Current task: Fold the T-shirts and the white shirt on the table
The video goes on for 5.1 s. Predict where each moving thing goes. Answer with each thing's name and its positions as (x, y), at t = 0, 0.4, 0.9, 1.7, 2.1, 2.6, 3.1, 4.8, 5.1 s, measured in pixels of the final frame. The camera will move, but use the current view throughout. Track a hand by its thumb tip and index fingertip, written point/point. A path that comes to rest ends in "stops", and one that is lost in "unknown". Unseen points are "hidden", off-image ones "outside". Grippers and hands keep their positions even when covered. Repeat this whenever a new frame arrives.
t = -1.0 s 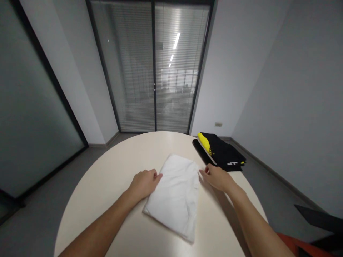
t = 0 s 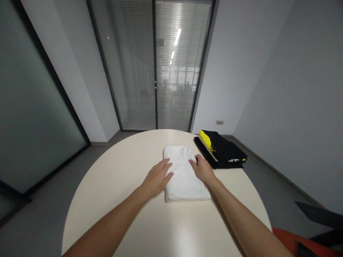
white T-shirt: (183, 173) (181, 166) (182, 168) (182, 168) (182, 168) (182, 170) (184, 175) (220, 148) (219, 148)
left hand: (173, 175)/(173, 166) (170, 175)/(174, 167) (168, 174)/(173, 168) (165, 169)/(168, 163) (164, 170)/(169, 163) (174, 182)/(173, 164) (180, 197)/(181, 175) (168, 172)/(163, 163) (168, 172)/(164, 163)
right hand: (191, 161)/(194, 161) (174, 193)/(172, 191) (171, 202)/(175, 202) (173, 198)/(170, 199) (178, 199)/(173, 204) (181, 191)/(179, 192) (193, 166)/(196, 167) (218, 132)/(218, 129) (206, 139)/(208, 136)

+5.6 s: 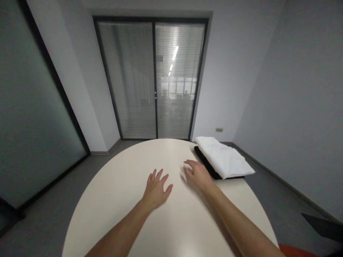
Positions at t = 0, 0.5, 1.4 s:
left hand: (171, 185)/(168, 175) (174, 192)/(172, 178) unknown
right hand: (185, 167)/(184, 163) (181, 187)/(180, 174) (181, 187)/(180, 174)

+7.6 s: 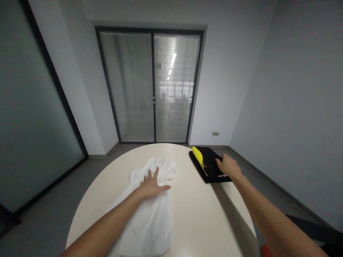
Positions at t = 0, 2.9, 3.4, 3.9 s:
white T-shirt: (149, 207) (173, 217) stops
black T-shirt with yellow print: (211, 162) (176, 171) stops
white shirt: hidden (169, 157) (146, 196) (148, 199)
right hand: (217, 159)/(222, 155) (211, 93)/(199, 100) (208, 154)/(210, 151) (213, 151)/(212, 150)

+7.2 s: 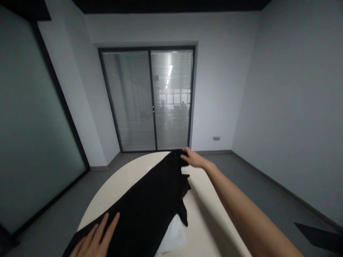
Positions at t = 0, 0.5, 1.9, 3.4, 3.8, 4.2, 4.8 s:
white T-shirt: (175, 236) hidden (114, 216) (116, 213) stops
black T-shirt with pink print: (145, 211) (132, 202) (119, 176) (119, 182) stops
right hand: (180, 155)/(181, 148) (164, 209)/(160, 184) (172, 183)/(171, 176) unknown

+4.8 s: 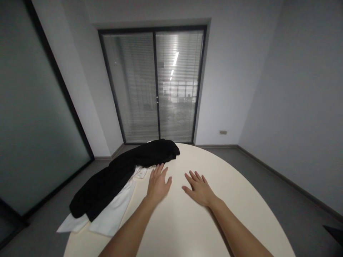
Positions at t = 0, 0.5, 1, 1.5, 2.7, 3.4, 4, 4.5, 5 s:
black T-shirt with pink print: (121, 171) (122, 173) (122, 173) (123, 175) (139, 182) (144, 182) (157, 181) (171, 182) (174, 182)
left hand: (169, 178)/(167, 168) (149, 170)/(148, 162) (150, 164)/(148, 157) (141, 169)/(139, 163) (178, 181)/(181, 176) (172, 175)/(177, 169) (166, 187)/(168, 180) (171, 190)/(171, 180) (179, 195)/(182, 192)

